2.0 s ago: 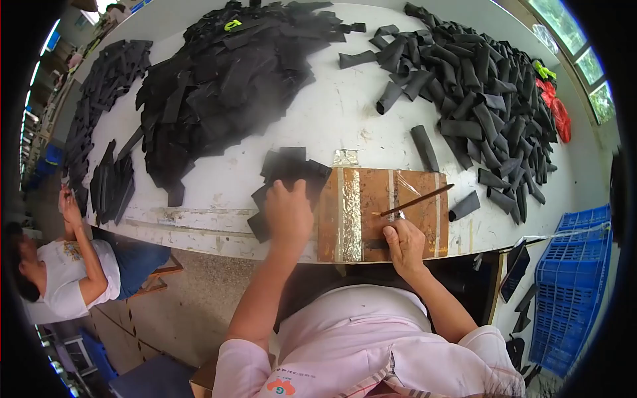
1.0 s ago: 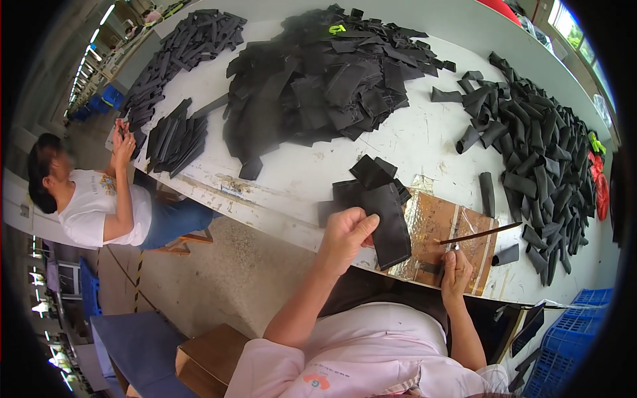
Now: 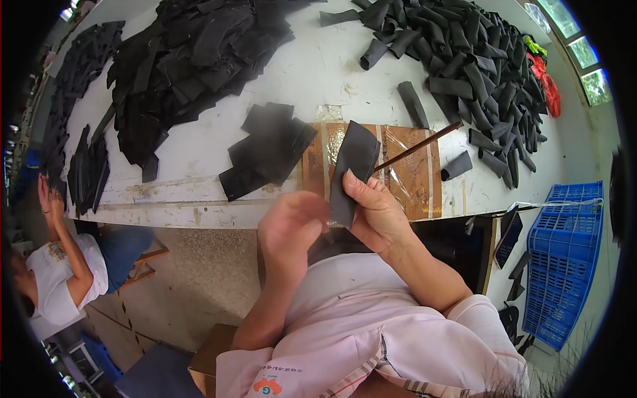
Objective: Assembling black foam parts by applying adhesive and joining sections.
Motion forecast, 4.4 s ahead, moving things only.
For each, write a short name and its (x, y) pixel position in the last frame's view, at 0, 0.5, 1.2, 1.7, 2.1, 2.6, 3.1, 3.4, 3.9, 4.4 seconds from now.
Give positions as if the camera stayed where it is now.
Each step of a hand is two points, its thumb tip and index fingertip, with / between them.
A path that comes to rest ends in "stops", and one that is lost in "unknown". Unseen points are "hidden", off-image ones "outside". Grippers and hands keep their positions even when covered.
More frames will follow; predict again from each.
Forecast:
black foam sleeve: (353, 171) (347, 198) (342, 207) (336, 208) (333, 205) (326, 193) (287, 193) (314, 186) (331, 201) (379, 196)
left hand: (313, 218)/(315, 196) (322, 206)/(322, 192) (306, 216)/(314, 209) (311, 222)/(318, 214) (311, 221)/(318, 216) (318, 214)/(314, 211) (303, 216)/(294, 208) (312, 226)/(304, 203) (325, 232)/(321, 196) (369, 218)/(370, 194)
right hand: (350, 173)/(339, 176) (330, 218)/(331, 204) (353, 214)/(350, 202) (351, 214)/(347, 201) (346, 210)/(342, 197) (326, 247)/(330, 207) (324, 215)/(323, 204) (327, 221)/(328, 220) (337, 220)/(344, 226) (389, 204)/(382, 197)

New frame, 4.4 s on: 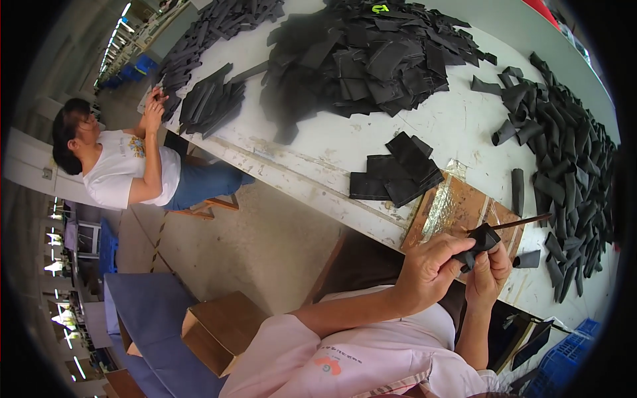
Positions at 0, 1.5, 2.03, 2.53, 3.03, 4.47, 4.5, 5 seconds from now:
black foam sleeve: (476, 246) (516, 242) (499, 213) (496, 216) (503, 202) (499, 211) (498, 212) (531, 217)
left hand: (461, 260)/(473, 240) (512, 220)/(523, 197) (492, 204)/(502, 192) (506, 213)/(496, 181) (504, 205)/(508, 202) (509, 214)/(513, 202) (507, 221)/(511, 209) (464, 208)/(462, 202)
right hand: (480, 254)/(476, 249) (533, 243)/(523, 252) (511, 209)/(499, 227) (505, 207)/(494, 221) (490, 234)/(507, 218) (487, 230)/(494, 238) (490, 232)/(496, 240) (517, 223)/(519, 220)

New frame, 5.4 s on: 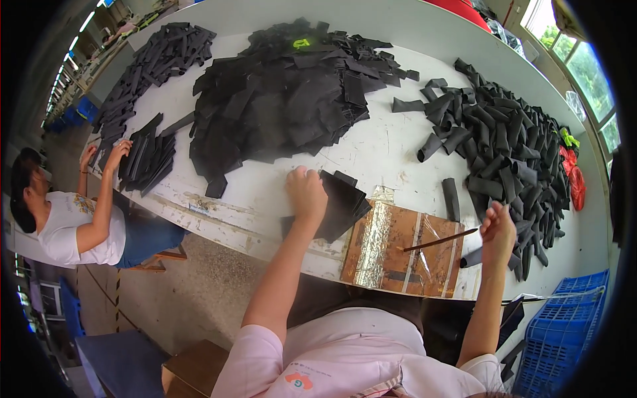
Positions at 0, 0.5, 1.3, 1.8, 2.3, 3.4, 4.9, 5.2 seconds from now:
black foam sleeve: (336, 194) (331, 208) (369, 287) (347, 267) (272, 202) stops
left hand: (320, 180)/(313, 176) (313, 198)/(307, 186) (348, 261)/(353, 256) (318, 251)/(323, 247) (256, 219)/(253, 211) (250, 221)/(249, 217) stops
right hand: (507, 205)/(494, 204) (392, 278)/(399, 268) (372, 281)/(375, 278) (372, 270)/(376, 269) (412, 273)/(412, 269) (444, 279)/(443, 274) (468, 257)/(467, 256) (467, 259)/(468, 256)

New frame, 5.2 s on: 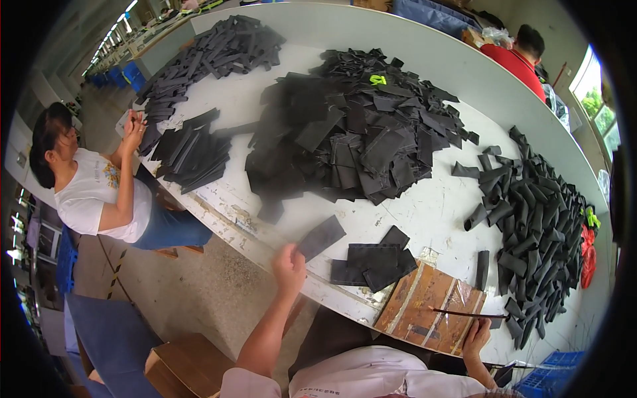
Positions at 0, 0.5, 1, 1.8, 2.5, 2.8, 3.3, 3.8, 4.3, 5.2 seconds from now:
black foam sleeve: (320, 238) (320, 237) (308, 236) (362, 283) (420, 326) (414, 306) (417, 324) (415, 319) (419, 310) (432, 342)
left hand: (295, 251)/(296, 249) (296, 251)/(296, 250) (284, 246)/(285, 243) (338, 296)/(339, 295) (404, 334)/(404, 332) (401, 327)/(402, 319) (408, 325)/(409, 322) (408, 327)/(413, 321) (413, 334)/(417, 325) (426, 355)/(445, 331)
right hand: (478, 322)/(479, 319) (480, 320)/(481, 320) (473, 322)/(476, 320) (480, 329)/(480, 329) (412, 343)/(420, 337) (412, 331)/(419, 327) (412, 338)/(418, 332) (419, 331)/(422, 328) (421, 326)/(423, 327) (448, 331)/(441, 329)

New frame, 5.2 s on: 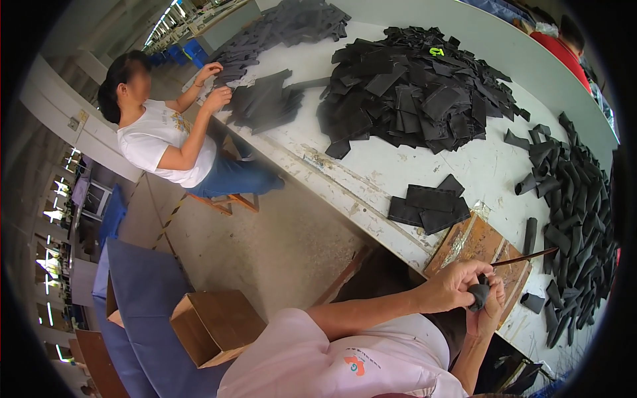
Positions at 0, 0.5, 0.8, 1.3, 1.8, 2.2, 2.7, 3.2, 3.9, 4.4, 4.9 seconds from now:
black foam sleeve: (479, 294) (484, 290) (476, 320) (540, 246) (510, 251) (518, 255) (529, 260) (529, 258) (520, 246) (520, 253) (519, 254)
left hand: (473, 304)/(494, 281) (477, 286)/(484, 279) (472, 319)/(484, 309) (534, 228)/(547, 225) (500, 244)/(511, 244) (513, 248)/(520, 242) (522, 250)/(531, 245) (527, 247)/(531, 243) (531, 247)/(534, 241) (537, 261)/(538, 253) (534, 255)/(535, 247)
right hand: (495, 284)/(489, 281) (497, 285)/(492, 290) (489, 299)/(482, 304) (548, 240)/(536, 255) (520, 250)/(509, 249) (523, 245)/(514, 249) (543, 253)/(528, 246) (511, 265)/(527, 251) (506, 258)/(510, 257) (501, 263)/(502, 263) (500, 263)/(503, 258)

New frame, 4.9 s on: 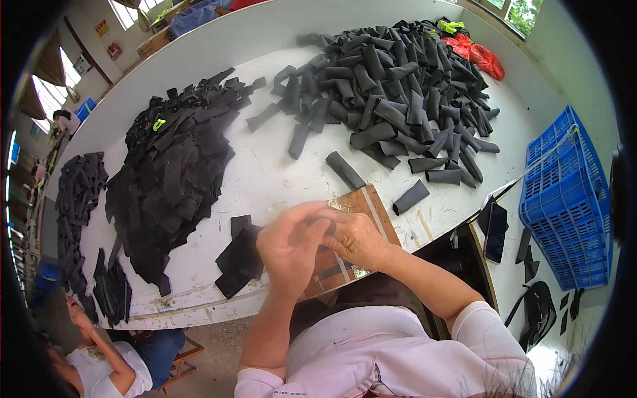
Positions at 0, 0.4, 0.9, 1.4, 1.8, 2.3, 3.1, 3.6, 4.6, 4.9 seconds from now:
black foam sleeve: (320, 225) (303, 229) (374, 89) hidden hidden hidden hidden hidden hidden hidden
black foam sleeve: (239, 253) (239, 253) (239, 253) (241, 247) (239, 261) (324, 279) (328, 270) (323, 268) stops
left hand: (325, 219)/(320, 211) (269, 229)/(279, 223) (263, 246)/(261, 239) (235, 263)/(228, 255) (236, 272)/(239, 277) (296, 318)/(299, 298) (284, 304)/(285, 297) unknown
right hand: (318, 245)/(321, 234) (316, 243)/(324, 237) (375, 107)/(349, 146) (353, 244)/(357, 249) (332, 279)/(334, 277) (322, 275)/(320, 276) (322, 271)/(322, 269) (321, 261)/(325, 258) stops

